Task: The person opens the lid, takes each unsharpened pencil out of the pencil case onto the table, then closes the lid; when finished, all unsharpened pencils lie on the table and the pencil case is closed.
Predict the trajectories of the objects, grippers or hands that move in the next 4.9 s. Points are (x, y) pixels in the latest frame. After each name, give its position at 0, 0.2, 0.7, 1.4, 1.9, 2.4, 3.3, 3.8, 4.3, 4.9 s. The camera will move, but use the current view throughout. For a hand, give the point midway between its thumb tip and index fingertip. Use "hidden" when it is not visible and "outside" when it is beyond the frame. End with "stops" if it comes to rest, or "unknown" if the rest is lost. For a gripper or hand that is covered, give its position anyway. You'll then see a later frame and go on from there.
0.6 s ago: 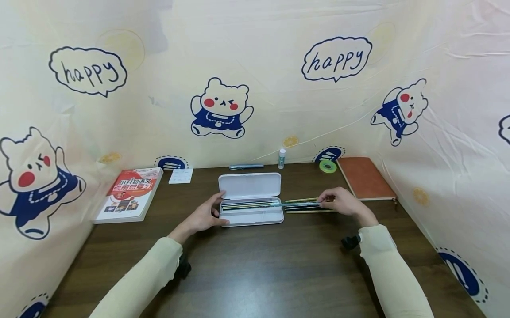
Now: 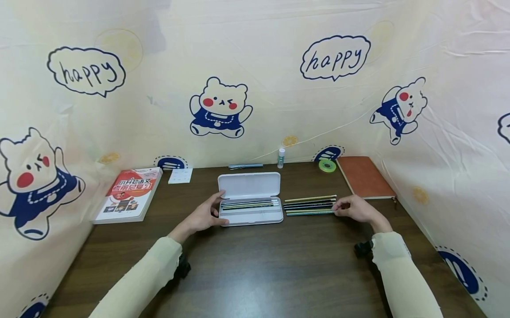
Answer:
black and yellow-green pencil: (248, 206) (248, 206) (248, 206) (248, 206) (248, 206) (249, 205) (248, 206) (258, 207) (284, 202) (311, 209)
right hand: (326, 212) (327, 211) (323, 209) (283, 203) (266, 205) (263, 210) (263, 209) (274, 203) (300, 201) (326, 211)

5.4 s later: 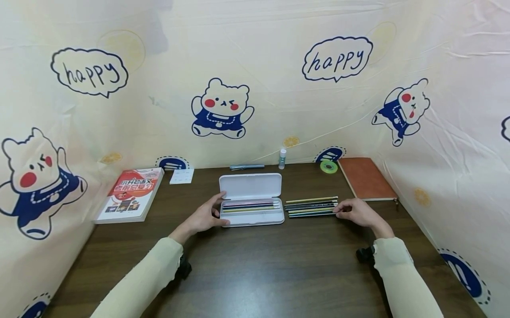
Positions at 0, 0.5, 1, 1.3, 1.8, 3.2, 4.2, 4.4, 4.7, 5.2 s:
yellow pencil: (248, 209) (248, 209) (248, 209) (248, 209) (249, 209) (251, 210) (299, 207) (309, 212) (314, 216) (314, 217)
right hand: (328, 214) (322, 210) (297, 202) (279, 203) (266, 209) (266, 208) (314, 206) (324, 210) (330, 216) (328, 216)

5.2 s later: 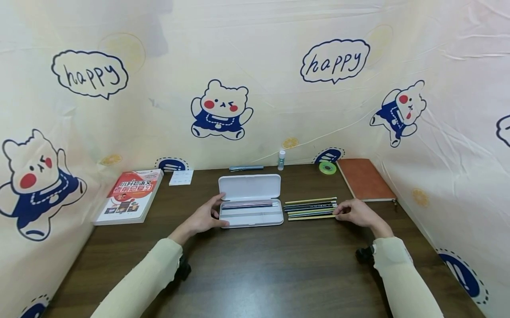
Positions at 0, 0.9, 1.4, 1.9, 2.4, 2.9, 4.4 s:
dark blue pencil: (248, 207) (248, 207) (248, 207) (249, 209) (248, 211) (247, 211) (304, 210)
right hand: (327, 217) (295, 205) (270, 205) (263, 209) (262, 212) (262, 211) (320, 210)

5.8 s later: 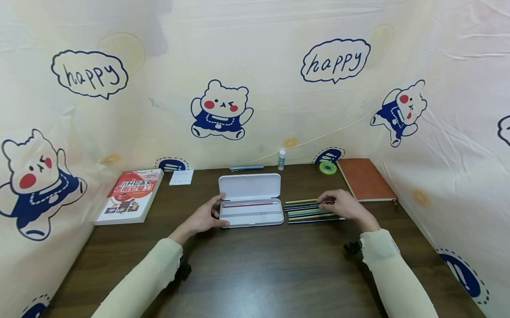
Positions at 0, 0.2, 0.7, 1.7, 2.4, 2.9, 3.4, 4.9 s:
pink pencil: (248, 205) (248, 205) (248, 205) (248, 212) (250, 211) (267, 204) (297, 206) (315, 223)
right hand: (311, 205) (298, 203) (272, 203) (262, 213) (263, 209) (282, 203) (313, 207) (313, 204)

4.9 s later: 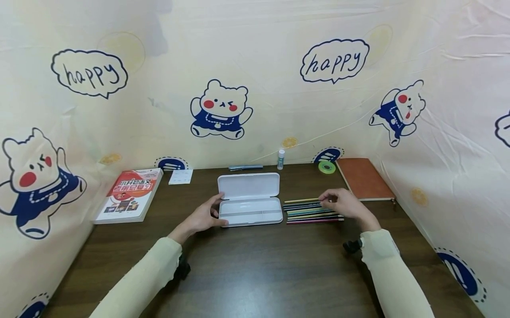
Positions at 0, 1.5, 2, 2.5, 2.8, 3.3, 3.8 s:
white pencil case with hinged lid: (249, 201) (250, 207) (250, 210) stops
right hand: (312, 203) (272, 189) (268, 205) (264, 206) (265, 207) (281, 197) unknown

